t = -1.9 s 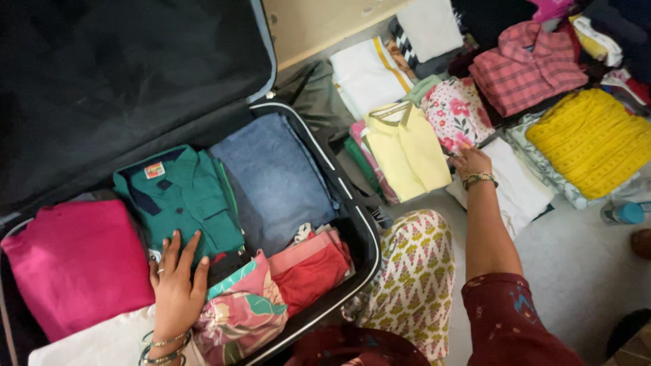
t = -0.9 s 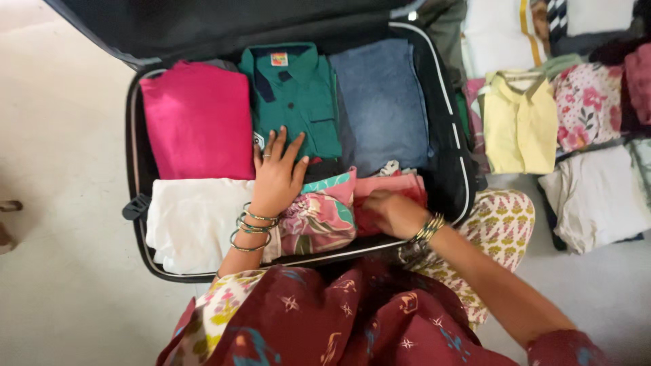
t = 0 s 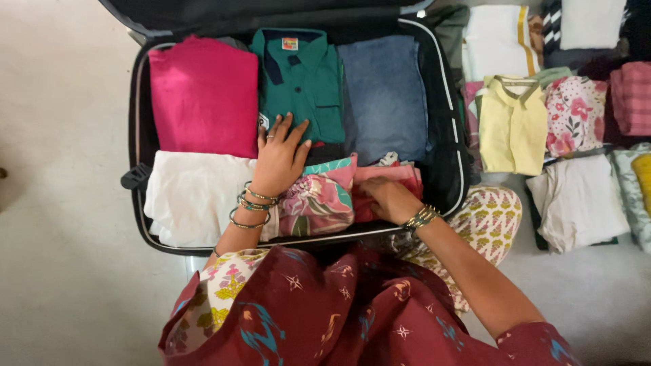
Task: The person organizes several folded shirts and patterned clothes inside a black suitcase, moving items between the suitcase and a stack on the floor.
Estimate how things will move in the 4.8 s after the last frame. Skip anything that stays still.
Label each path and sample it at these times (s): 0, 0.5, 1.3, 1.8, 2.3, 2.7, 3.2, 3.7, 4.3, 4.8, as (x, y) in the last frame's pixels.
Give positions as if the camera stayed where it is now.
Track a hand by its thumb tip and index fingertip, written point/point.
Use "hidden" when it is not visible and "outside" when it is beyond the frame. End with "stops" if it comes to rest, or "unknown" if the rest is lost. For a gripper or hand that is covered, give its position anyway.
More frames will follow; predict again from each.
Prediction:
coral underwear with pink waistband: (387, 191) (381, 188) (409, 163) (519, 115) (586, 32) (504, 70) (516, 55) stops
pink floral and black folded clothes: (316, 197) (316, 197) (316, 197) (316, 197) (316, 197) (316, 197) (316, 197) (316, 197) (316, 197) (338, 195)
left hand: (307, 143)/(304, 122) (306, 142)/(302, 119) (306, 154)/(305, 121) (375, 127)/(394, 91) (400, 131)/(398, 95) (400, 131)/(399, 95) (389, 137)/(385, 100) (404, 134)/(396, 89) (401, 133)/(395, 90) (381, 137)/(387, 101)
right hand: (374, 206)/(359, 190) (382, 181)/(379, 178) (415, 162)/(409, 150) (550, 115)/(545, 96) (578, 42)/(595, 21) (503, 90)/(492, 79) (470, 141)/(462, 126) (427, 173)/(420, 165) (392, 207)/(386, 189) (346, 228)/(340, 206)

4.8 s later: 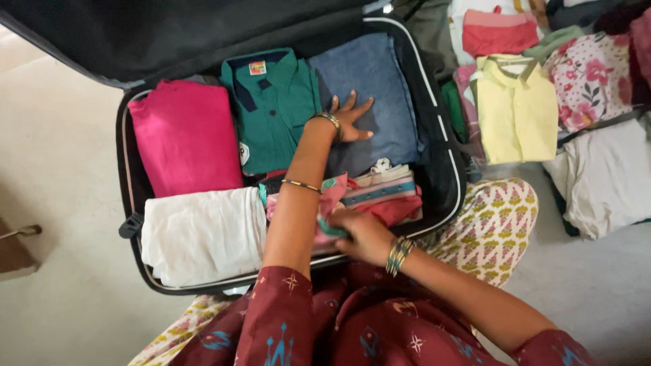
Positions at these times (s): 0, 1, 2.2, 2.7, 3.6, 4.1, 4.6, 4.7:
pink floral and black folded clothes: (323, 213) (313, 222) (522, 171) (493, 179) outside (547, 184) (549, 192) (550, 190)
left hand: (370, 141)/(373, 101) (363, 128)/(365, 97) (372, 127)/(368, 104) (441, 220)/(429, 212) (446, 118)/(462, 79) (446, 138)/(463, 117) (452, 124)/(466, 101) (455, 113)/(469, 90)
right hand: (337, 246)/(329, 224) (310, 256)/(319, 224) (581, 170)/(549, 156) (515, 181)/(520, 172) outside (523, 209)/(533, 191) (515, 207)/(537, 201) (516, 206)/(536, 200)

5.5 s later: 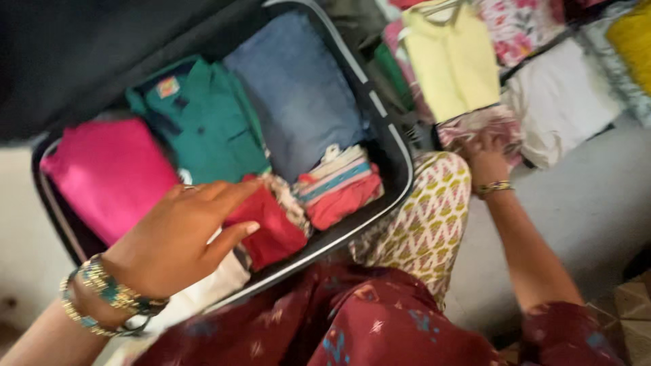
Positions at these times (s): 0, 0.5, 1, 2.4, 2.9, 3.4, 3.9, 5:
pink floral and black folded clothes: (481, 134) (471, 164) stops
red folded garment: (269, 224) (269, 224) (269, 224) (240, 244) (243, 241) (243, 235) (244, 220) (378, 162)
left hand: (249, 230)/(259, 182) (91, 336)/(90, 275) outside/(101, 324) (225, 223)/(210, 187) (225, 223)/(195, 185) (203, 215)/(191, 182) (197, 219)/(193, 184) (186, 213)/(192, 176)
right hand: (461, 157)/(461, 137) (339, 278)/(356, 274) (381, 214)/(380, 205) (246, 240)/(255, 222) (251, 229)/(261, 216) (264, 281)/(230, 261) (254, 243)/(248, 235) (411, 158)/(390, 149)

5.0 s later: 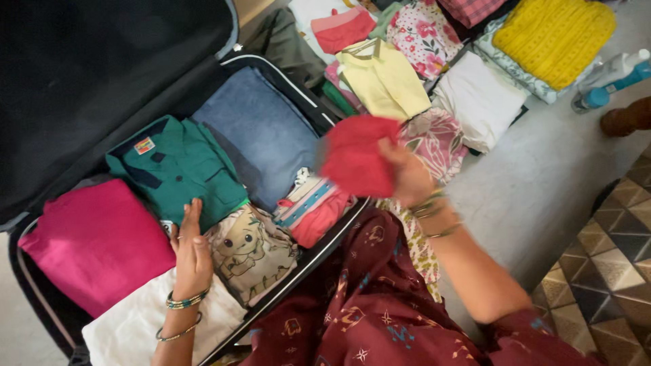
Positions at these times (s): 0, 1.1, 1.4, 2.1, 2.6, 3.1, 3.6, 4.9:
red folded garment: (359, 156) (414, 154) stops
beige cartoon-print garment: (251, 253) (251, 253) (251, 253) (251, 253) (251, 253) (244, 270) (245, 269) (234, 258)
left hand: (198, 235)/(196, 204) (201, 234)/(191, 204) (195, 240)/(190, 210) (189, 242)/(187, 213) (199, 248)/(189, 218) (236, 246)/(236, 219) (236, 265)/(235, 238) (225, 240)/(227, 229)
right hand: (385, 143)/(367, 141) (403, 126)/(399, 120) (286, 210)/(278, 204) (249, 254)/(224, 240) (247, 248)/(229, 233) (238, 247)/(229, 239) (244, 262)/(233, 256) (265, 287)/(250, 286)

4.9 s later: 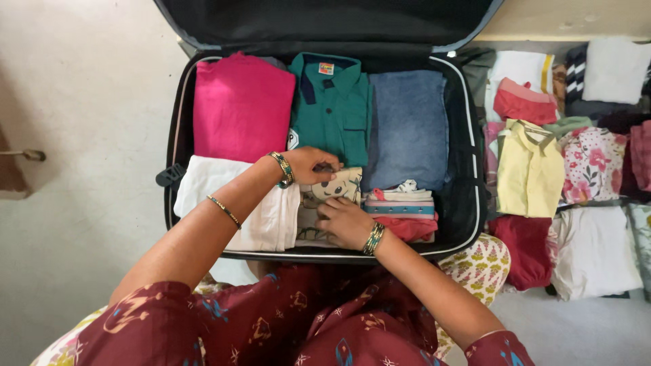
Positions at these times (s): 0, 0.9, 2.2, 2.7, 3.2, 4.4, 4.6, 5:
beige cartoon-print garment: (331, 198) (619, 262) (526, 238) (528, 244) (542, 257) stops
coral underwear with blue-striped waistband: (403, 219) (403, 219) (403, 219) (403, 219) (401, 220) (467, 195) (505, 200) (567, 184)
left hand: (332, 180)/(337, 172) (338, 152)/(343, 156) (334, 157)/(339, 162) (350, 165)/(350, 167) (349, 170)/(348, 166) (363, 181)/(361, 167) (399, 177)/(404, 156) (438, 171)/(441, 135)
right hand: (330, 238)/(321, 227) outside (515, 254)/(528, 243) (547, 233)/(548, 229) (401, 239)/(398, 220) (504, 194)/(488, 176) (554, 202)/(532, 176) (585, 190)/(583, 170)

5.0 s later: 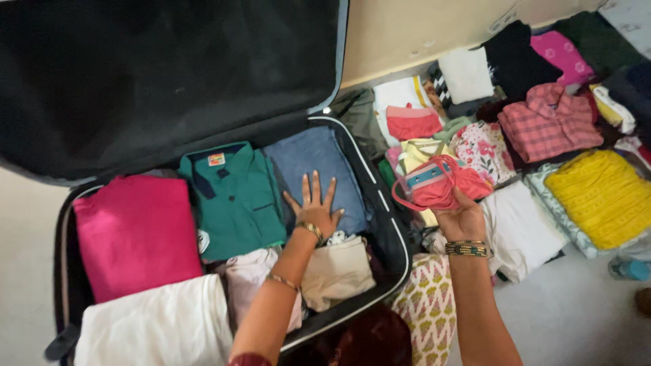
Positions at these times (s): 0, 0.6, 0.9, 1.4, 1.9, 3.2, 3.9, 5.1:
coral underwear with blue-striped waistband: (444, 184) (430, 100) (412, 122) stops
beige folded underwear: (337, 272) (337, 272) (337, 272) (337, 272) (335, 272) (345, 239) (340, 245) (480, 156)
left hand: (343, 211)/(333, 179) (338, 216)/(328, 185) (338, 215)/(328, 185) (338, 212)/(329, 181) (336, 223)/(325, 195) (337, 240)/(338, 206) (331, 222)/(339, 209) (338, 194)/(332, 166)
right hand: (456, 185)/(449, 168) (430, 121)/(424, 104) (417, 137)/(406, 118) (365, 227)/(356, 218) (344, 268)/(342, 255) (356, 232)/(354, 231) (334, 249)/(341, 234) (470, 161)/(468, 152)

